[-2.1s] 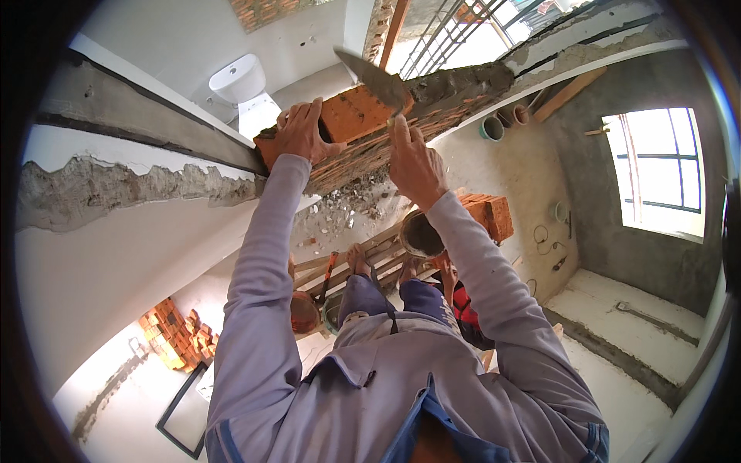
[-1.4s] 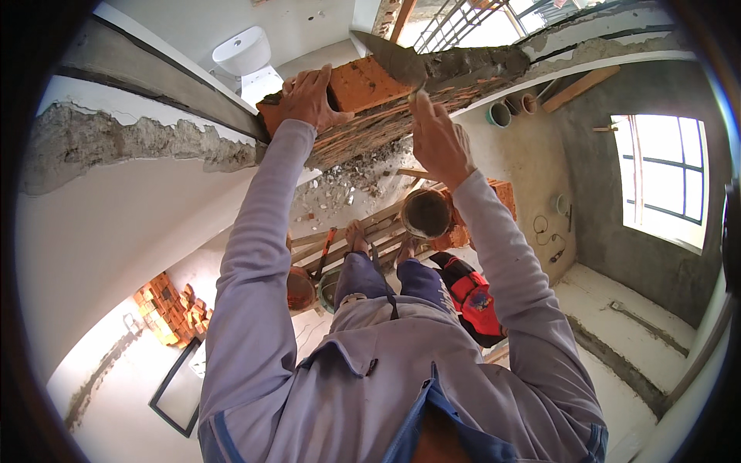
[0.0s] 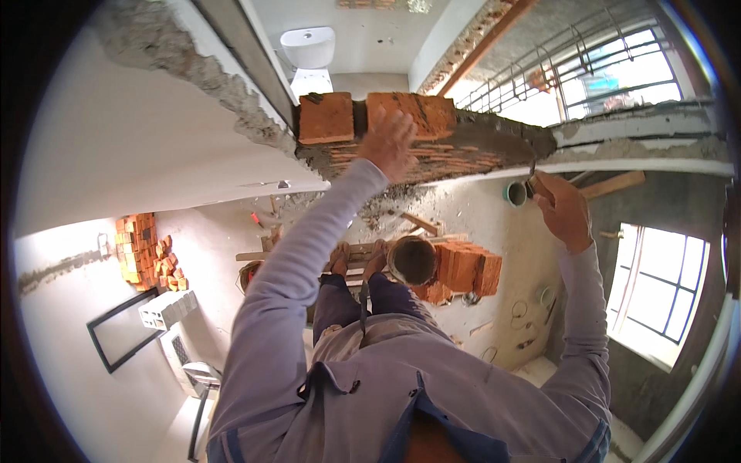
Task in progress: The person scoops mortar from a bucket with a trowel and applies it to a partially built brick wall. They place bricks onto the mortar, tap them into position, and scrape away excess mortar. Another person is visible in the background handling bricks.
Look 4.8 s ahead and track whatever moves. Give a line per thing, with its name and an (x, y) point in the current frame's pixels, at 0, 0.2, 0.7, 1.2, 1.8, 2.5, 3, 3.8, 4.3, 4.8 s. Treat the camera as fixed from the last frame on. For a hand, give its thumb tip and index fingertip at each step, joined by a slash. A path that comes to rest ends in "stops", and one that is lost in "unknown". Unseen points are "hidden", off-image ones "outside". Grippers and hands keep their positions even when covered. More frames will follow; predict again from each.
steel trowel with wooden handle: (515, 148) (442, 75) (342, 81) (421, 124) (478, 196) (431, 154) (386, 147) (435, 258) (478, 288) (500, 253)
left hand: (417, 158)/(411, 124) (430, 159)/(419, 123) (434, 155)/(420, 122) (359, 189)/(343, 151) (313, 167)/(320, 135) (292, 139)/(323, 103) (281, 133)/(312, 100) (305, 134)/(311, 102) (314, 132)/(319, 108) (337, 272)/(334, 261)
right hand: (539, 190)/(537, 169) (487, 105)/(480, 96) (387, 95)/(387, 90) (442, 156)/(434, 128) (476, 255)/(481, 242) (451, 188)/(449, 174) (407, 180)/(401, 166) (417, 296)/(421, 298) (450, 315)/(463, 313) (476, 277)/(496, 272)

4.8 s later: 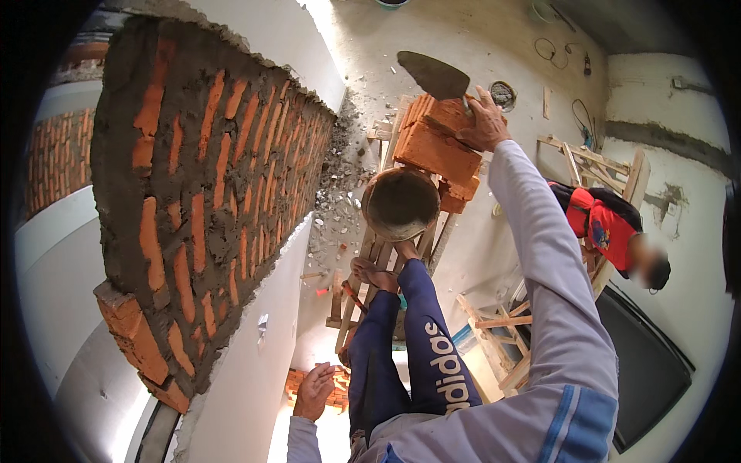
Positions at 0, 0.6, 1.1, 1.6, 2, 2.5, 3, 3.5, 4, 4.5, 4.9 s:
steel trowel with wooden handle: (437, 76) (456, 98) (326, 304) (480, 263) (490, 265) (386, 237) hidden (51, 235) (36, 238) (60, 212) hidden
full red clay brick: (453, 116) (456, 169) (267, 455) (87, 219) (89, 210) (84, 210) (71, 265) (66, 269) (66, 292) (67, 304) (55, 338)
left hand: (332, 382)/(327, 364) (370, 295)/(352, 266) (324, 460)/(245, 362) (130, 237)/(84, 193) (135, 229)/(92, 185) (146, 232)/(99, 181) (143, 263)/(92, 232) (146, 265)/(98, 232) (144, 263)/(95, 233) (144, 261)/(94, 230) (150, 291)/(86, 263)
right hand: (460, 135)/(467, 97) (461, 170)/(459, 149) (321, 419)/(298, 348) (462, 320)/(464, 317) (477, 317)/(483, 316) (420, 336)/(430, 309) (86, 305)/(41, 274) (109, 267)/(83, 239) (88, 263)/(67, 250) (117, 235)/(97, 215) unknown

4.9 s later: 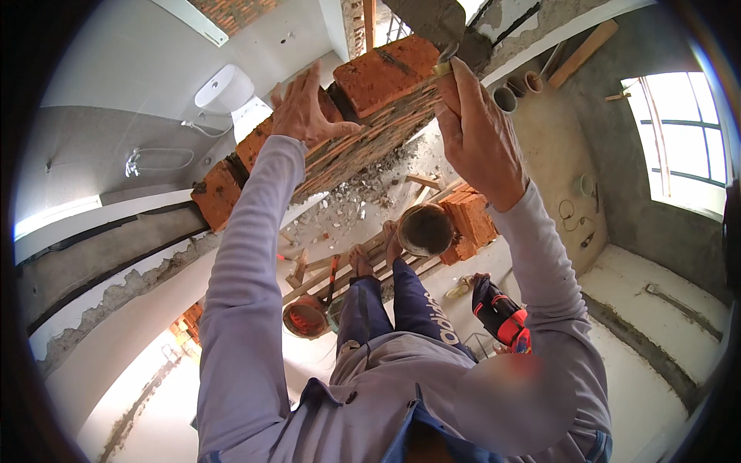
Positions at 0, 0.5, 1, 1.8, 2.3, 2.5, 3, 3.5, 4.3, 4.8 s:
steel trowel with wooden handle: (431, 19) (389, 51) (466, 93) (488, 47) (326, 65) (282, 77) (557, 200) (502, 296) (479, 279) (481, 271)
left hand: (358, 134)/(318, 60) (366, 118)/(336, 67) (380, 78)/(380, 64) (402, 111)/(393, 78) (433, 119)/(407, 82) (419, 120)/(398, 81) (318, 130)/(302, 88) (304, 131)/(290, 90) (303, 110)/(279, 76) (339, 140)/(329, 96)
right hand: (449, 102)/(458, 74) (429, 118)/(434, 95) (537, 109)/(525, 102) (566, 81)/(540, 57) (371, 56)/(374, 53) (375, 74)/(378, 71) (537, 278)/(546, 275) (469, 303)/(473, 306) (466, 264)/(462, 273) (468, 250)/(464, 261)

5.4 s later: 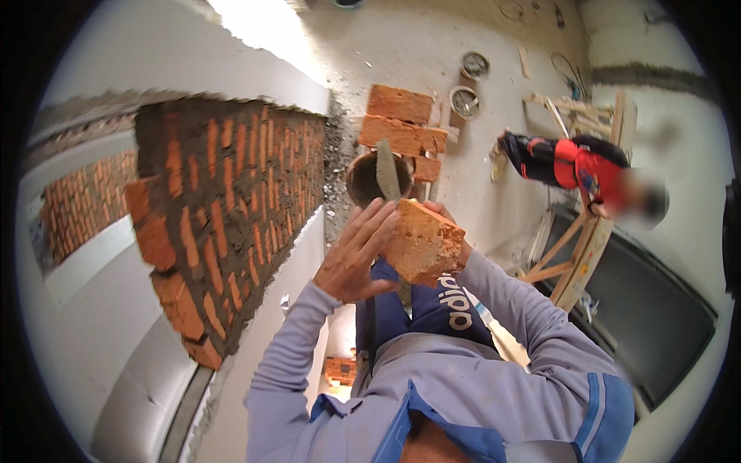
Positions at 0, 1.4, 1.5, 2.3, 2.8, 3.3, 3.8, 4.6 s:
steel trowel with wooden handle: (388, 174) (467, 210) (465, 210) (152, 133) (95, 155) (89, 154) (99, 149) (94, 156)
broken half red brick: (423, 242) (138, 134) (139, 134) (134, 145) (132, 152) stops
left hand: (393, 283)/(397, 214) (153, 133)/(128, 134) (154, 132)/(129, 134) (167, 158)/(130, 159) (165, 149)/(132, 156) (159, 161)/(124, 165) (163, 148)/(132, 155) (138, 159)/(120, 166)
right hand: (435, 199)/(397, 209) (467, 245)/(468, 247) (465, 245)/(467, 247) (242, 177)/(212, 139) (148, 154)/(141, 139) (125, 152)/(125, 139) (145, 148)/(140, 135) (122, 157)/(120, 146)

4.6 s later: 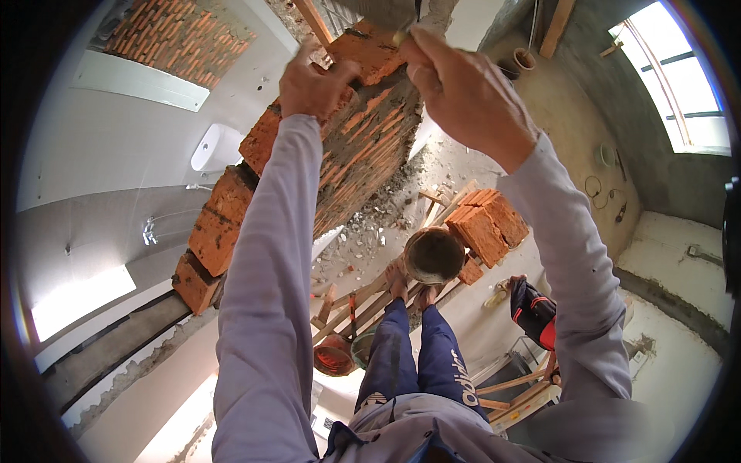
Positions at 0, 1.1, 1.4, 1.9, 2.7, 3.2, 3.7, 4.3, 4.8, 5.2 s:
steel trowel with wooden handle: (388, 12) (480, 103) (415, 112) (384, 112) (424, 31) (427, 10) (455, 269) (441, 262) (436, 261) (452, 272)
left hand: (353, 63)/(309, 41) (360, 58)/(336, 37) (357, 63)/(340, 40) (354, 61)/(335, 38) (307, 285)/(323, 259) (387, 360)/(388, 350) (406, 368)/(392, 343) (397, 363)/(394, 343) (394, 360)/(392, 341) (284, 337)/(249, 336)
right hand: (419, 63)/(423, 51) (439, 194)/(443, 177) (367, 178)/(375, 168) (329, 176)/(349, 154) (446, 138)/(456, 124) (449, 97)/(460, 86) (467, 291)/(471, 284) (437, 279)/(440, 275) (445, 299)/(443, 293) (476, 325)/(479, 319)

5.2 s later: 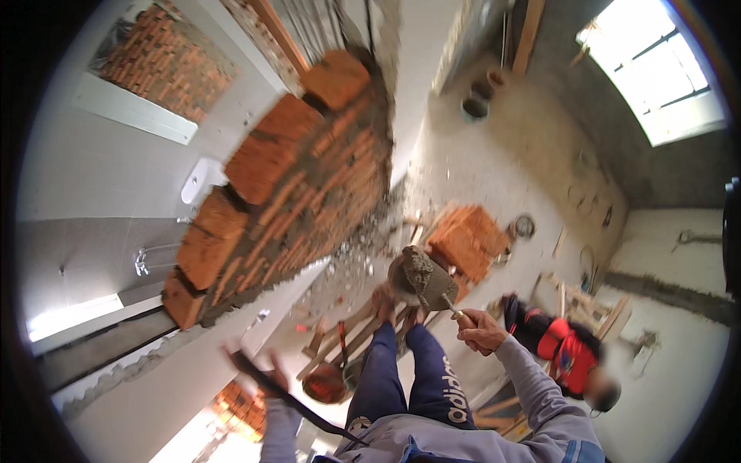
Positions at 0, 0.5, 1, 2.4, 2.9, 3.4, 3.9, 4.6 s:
steel trowel with wooden handle: (431, 281) (388, 34) (373, 40) outside (418, 107) (365, 116) (431, 279) (415, 286)
right hand: (461, 332)/(464, 326) (431, 115)/(432, 92) (410, 107)/(414, 72) outside (420, 175)/(429, 175) (369, 175)/(368, 170) (442, 307)/(446, 301) (416, 296)/(421, 298)

